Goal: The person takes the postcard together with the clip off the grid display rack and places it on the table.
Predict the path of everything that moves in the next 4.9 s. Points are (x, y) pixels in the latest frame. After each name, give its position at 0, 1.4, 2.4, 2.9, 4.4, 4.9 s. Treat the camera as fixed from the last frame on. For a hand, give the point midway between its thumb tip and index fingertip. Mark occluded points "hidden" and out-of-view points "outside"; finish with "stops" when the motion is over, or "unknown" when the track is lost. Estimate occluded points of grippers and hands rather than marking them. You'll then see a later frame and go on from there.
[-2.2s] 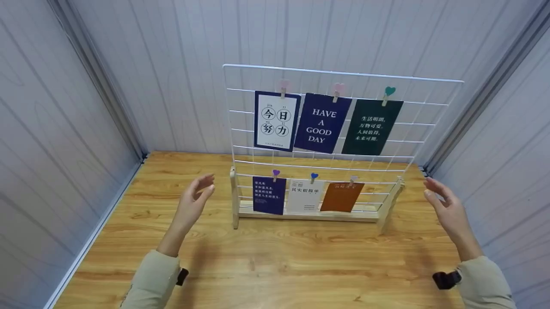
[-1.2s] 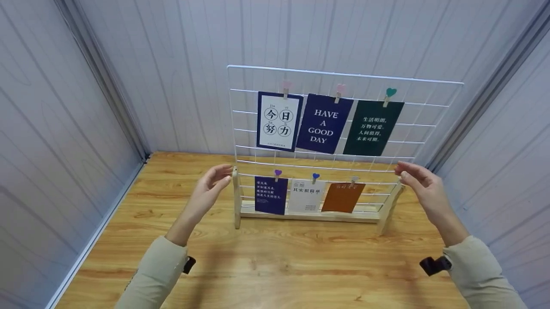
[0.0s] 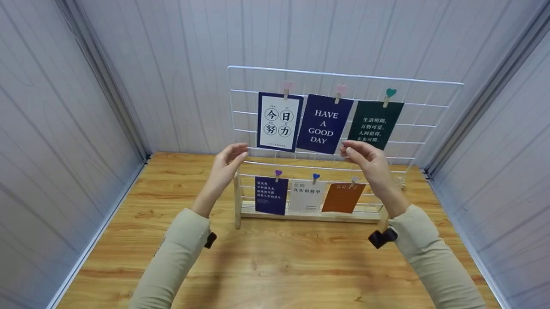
left hand: (244, 149) (251, 139) (252, 140) (254, 139) stops
right hand: (343, 145) (301, 94) (287, 85) (289, 85) (283, 82) (283, 82)

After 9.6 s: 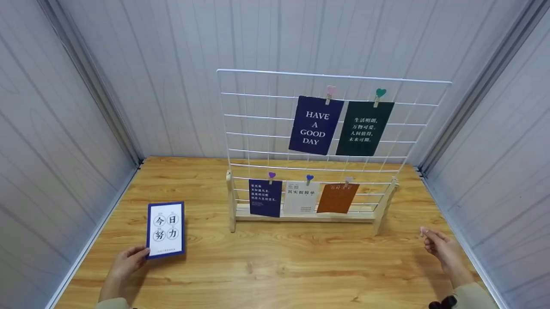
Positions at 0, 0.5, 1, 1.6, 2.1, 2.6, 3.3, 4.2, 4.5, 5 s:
white postcard with blue border: (166, 229) (159, 236) (162, 235) (160, 239) (161, 241) (157, 248) stops
pink heart clip: (422, 232) (434, 243) (449, 241) (443, 241) (445, 248) (441, 252) (443, 256) stops
left hand: (149, 247) (141, 253) (141, 253) (139, 256) (137, 255) (136, 253) (134, 248) (163, 206) (177, 197) (203, 187)
right hand: (421, 230) (432, 240) (446, 237) (443, 237) (446, 245) (441, 249) (449, 249) (449, 220) (445, 212) (432, 197)

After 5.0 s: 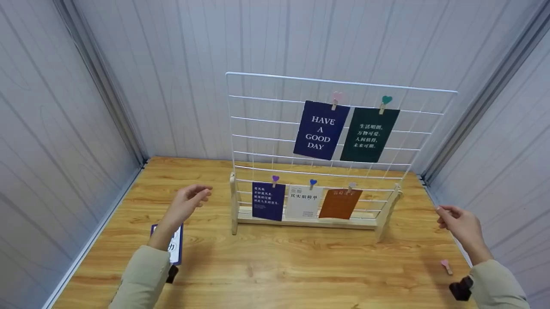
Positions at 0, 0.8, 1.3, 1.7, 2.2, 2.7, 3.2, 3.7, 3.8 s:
left hand: (207, 188) (236, 179) (257, 178) (271, 181) (278, 180) (280, 172) (283, 162) (284, 153) (285, 150)
right hand: (435, 206) (418, 182) (406, 176) (393, 169) (376, 162) (362, 157) (355, 147) (351, 133) (349, 130)

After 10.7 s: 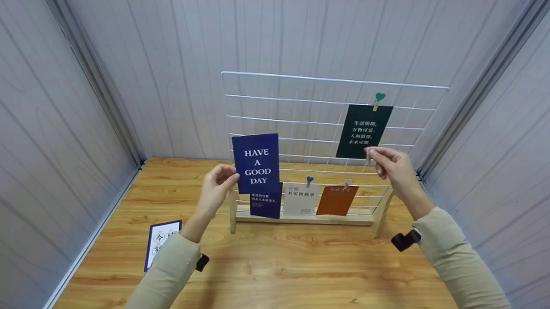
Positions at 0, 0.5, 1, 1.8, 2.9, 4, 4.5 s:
navy HAVE A GOOD DAY postcard: (257, 164) (240, 169) (218, 176) (199, 199) (205, 233) (200, 245) (199, 246)
pink heart clip: (369, 154) (383, 167) (401, 180) (410, 207) (417, 235) (440, 256) (439, 259)
left hand: (234, 173) (218, 178) (199, 186) (180, 210) (186, 238) (180, 250) (180, 250)
right hand: (366, 149) (381, 162) (398, 175) (406, 202) (412, 230) (437, 255) (438, 260)

